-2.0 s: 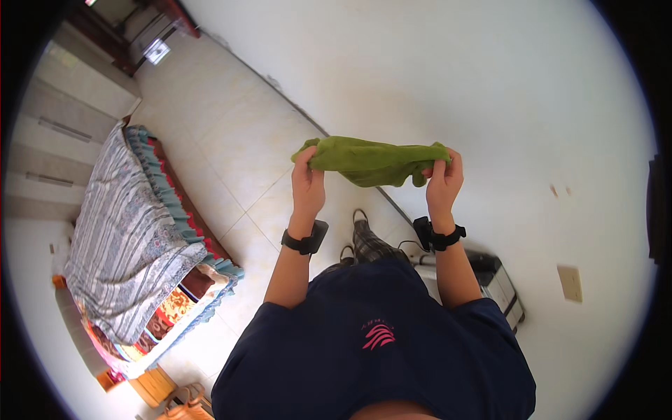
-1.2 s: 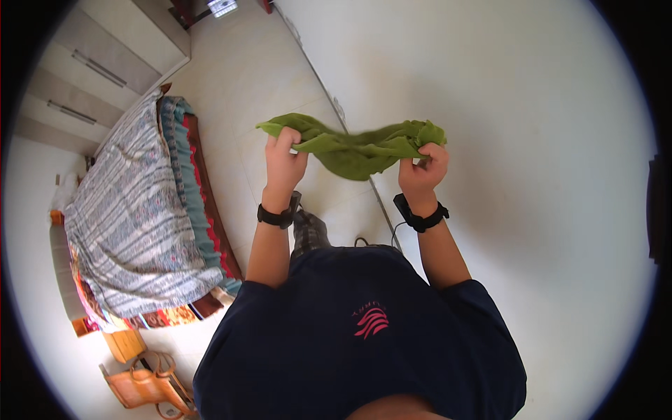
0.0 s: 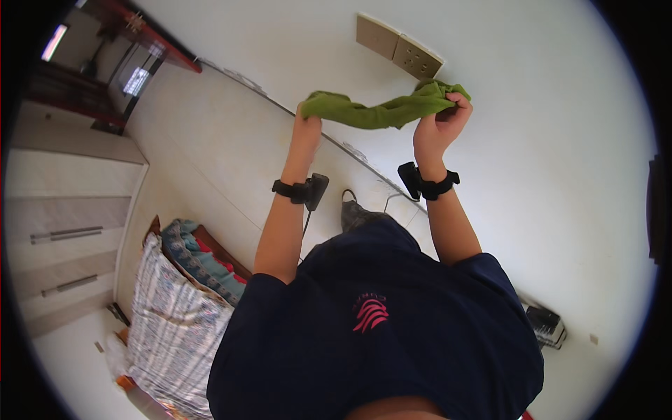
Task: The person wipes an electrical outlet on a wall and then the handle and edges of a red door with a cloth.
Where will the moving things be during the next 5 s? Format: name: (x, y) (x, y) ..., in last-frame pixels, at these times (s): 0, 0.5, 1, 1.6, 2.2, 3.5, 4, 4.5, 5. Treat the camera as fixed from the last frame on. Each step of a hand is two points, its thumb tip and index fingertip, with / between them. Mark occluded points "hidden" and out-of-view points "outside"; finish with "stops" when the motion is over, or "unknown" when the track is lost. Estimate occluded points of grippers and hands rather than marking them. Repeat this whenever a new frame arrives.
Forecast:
green cloth: (383, 111) (379, 46) (410, 77) (396, 73) (376, 58) (362, 64) (365, 54) (377, 48) (387, 57)
left hand: (311, 102)/(320, 101) (347, 23)/(350, 13) (391, 72)/(401, 57) (374, 71)/(386, 59) (352, 48)/(365, 35) (319, 31)/(345, 29) (336, 17)/(362, 20) (358, 47)/(364, 39) (373, 53)/(381, 29)
right hand: (427, 98)/(449, 93) (396, 63)/(405, 49) (438, 84)/(451, 79) (407, 78)/(415, 67) (396, 66)/(406, 53) (419, 96)/(436, 93) (403, 88)/(415, 83) (409, 61)/(425, 42) (416, 85)/(421, 60)

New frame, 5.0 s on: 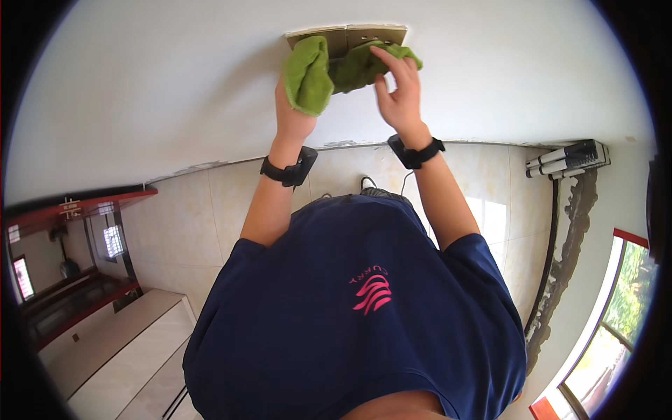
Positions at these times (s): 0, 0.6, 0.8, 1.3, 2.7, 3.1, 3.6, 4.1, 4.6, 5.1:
green cloth: (341, 70) (318, 68) (301, 72) (334, 74) (316, 70) (340, 72) (339, 66) (295, 86) (134, 183) (101, 213)
left hand: (328, 76)/(313, 49) (319, 72)/(303, 50) (306, 70)/(288, 50) (307, 77)/(291, 59) (320, 80)/(300, 63) (328, 78)/(315, 60) (341, 84)/(334, 62) (295, 99)/(284, 78) (126, 204)/(120, 197) (101, 227)/(98, 223)
right hand: (382, 75)/(372, 51) (355, 66)/(353, 38) (343, 70)/(340, 45) (379, 66)/(384, 59) (335, 74)/(333, 62) (363, 70)/(369, 54) (349, 71)/(354, 56) (305, 78)/(309, 66) (146, 137)/(144, 130) (96, 191)/(95, 180)

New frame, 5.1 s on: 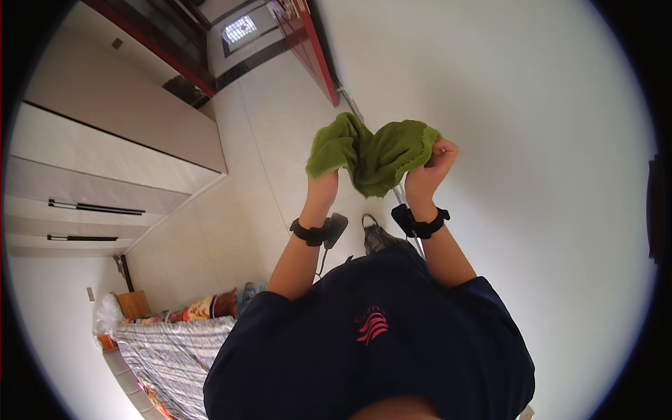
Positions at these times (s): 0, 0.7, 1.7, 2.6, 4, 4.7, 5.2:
green cloth: (372, 155) (313, 45) outside (304, 2) (289, 5) stops
red door: (308, 42) (308, 42) outside outside outside stops
left hand: (338, 149)/(341, 135) (285, 52)/(288, 44) outside (298, 4)/outside outside outside outside
right hand: (413, 144)/(432, 140) (348, 31)/(345, 28) outside outside (308, 15)/(312, 4) (308, 7)/outside outside

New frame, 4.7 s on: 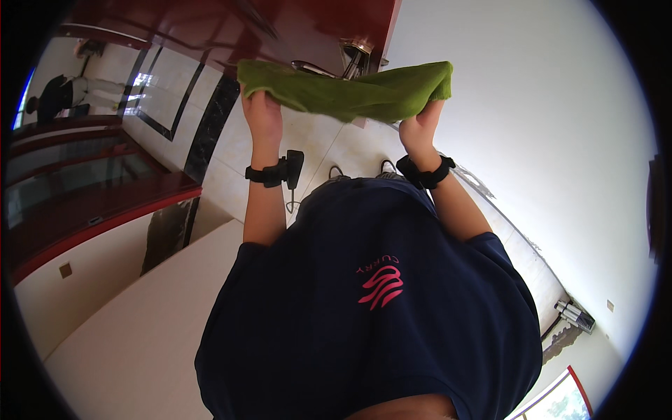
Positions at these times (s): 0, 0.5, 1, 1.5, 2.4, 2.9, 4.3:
green cloth: (346, 93) (338, 78) (326, 77) (343, 76) (354, 78) (327, 81) (317, 65)
red door: (294, 34) (294, 34) (294, 34) (294, 34) (294, 34) (294, 34) (254, 27)
left hand: (258, 80)/(255, 64) (300, 66)/(280, 46) (284, 63)/(273, 46) (261, 73)/(264, 53) (291, 94)/(298, 87) (257, 86)/(256, 78) (316, 78)/(297, 47)
right hand: (403, 95)/(425, 72) (424, 60)/(407, 51) (390, 72)/(395, 56) (414, 52)/(413, 46) (403, 45)/(396, 41) (401, 66)/(398, 54) (353, 61)/(376, 32)

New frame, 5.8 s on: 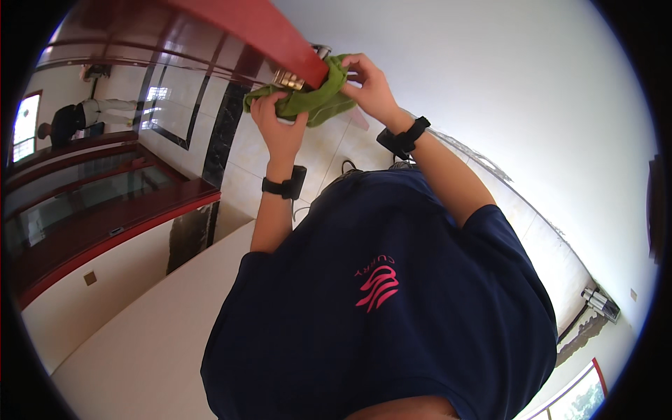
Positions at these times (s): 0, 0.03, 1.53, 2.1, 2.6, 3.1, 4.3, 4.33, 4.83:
green cloth: (312, 99) (312, 101) (274, 133) (263, 130) (245, 143) (260, 157) (304, 149) (305, 151) (303, 144)
red door: (247, 44) (247, 46) (179, 128) (182, 89) (176, 92) (189, 111) (243, 95) (246, 95) (271, 86)
left hand: (304, 108)/(285, 94) (303, 111)/(283, 97) (270, 142)/(239, 148) (270, 134)/(224, 131) (245, 149)/(205, 140) (259, 160)/(230, 156) (291, 158)/(281, 158) (292, 159)/(281, 159) (293, 156)/(277, 152)
right hand: (340, 80)/(344, 64) (338, 83)/(341, 67) (290, 127)/(280, 106) (277, 119)/(256, 89) (251, 128)/(228, 89) (267, 141)/(244, 114) (325, 137)/(323, 121) (326, 138)/(324, 123) (322, 125)/(324, 110)

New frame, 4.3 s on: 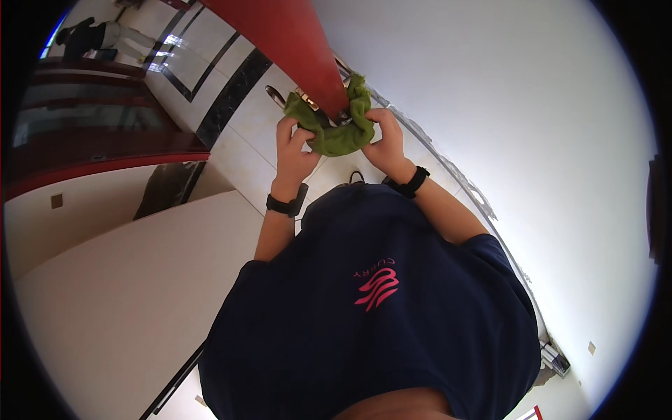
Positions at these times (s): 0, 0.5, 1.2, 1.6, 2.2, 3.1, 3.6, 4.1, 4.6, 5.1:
green cloth: (336, 134) (336, 127) (334, 134) (339, 143) (338, 131) (343, 131) (345, 126) (325, 121) (308, 119) (318, 127)
red door: (301, 58) (330, 59) (323, 70) (288, 74) (272, 87) (287, 86) (264, 90) (235, 99) (220, 109) (215, 101)
left hand: (318, 138)/(310, 134) (320, 135)/(308, 125) (328, 139)/(315, 138) (335, 155)/(322, 156) (337, 139)/(319, 138) (325, 147)/(315, 153) (323, 144)/(294, 129) (310, 142)/(286, 134) (305, 142)/(275, 140) (299, 143)/(278, 137)
right hand: (360, 129)/(366, 114) (360, 115)/(369, 102) (361, 126)/(367, 112) (365, 121)/(370, 106) (346, 111)/(340, 87) (358, 102)/(353, 89) (358, 108)/(351, 103) (327, 103)/(319, 100) (298, 93)/(289, 75) (326, 118)/(322, 112)

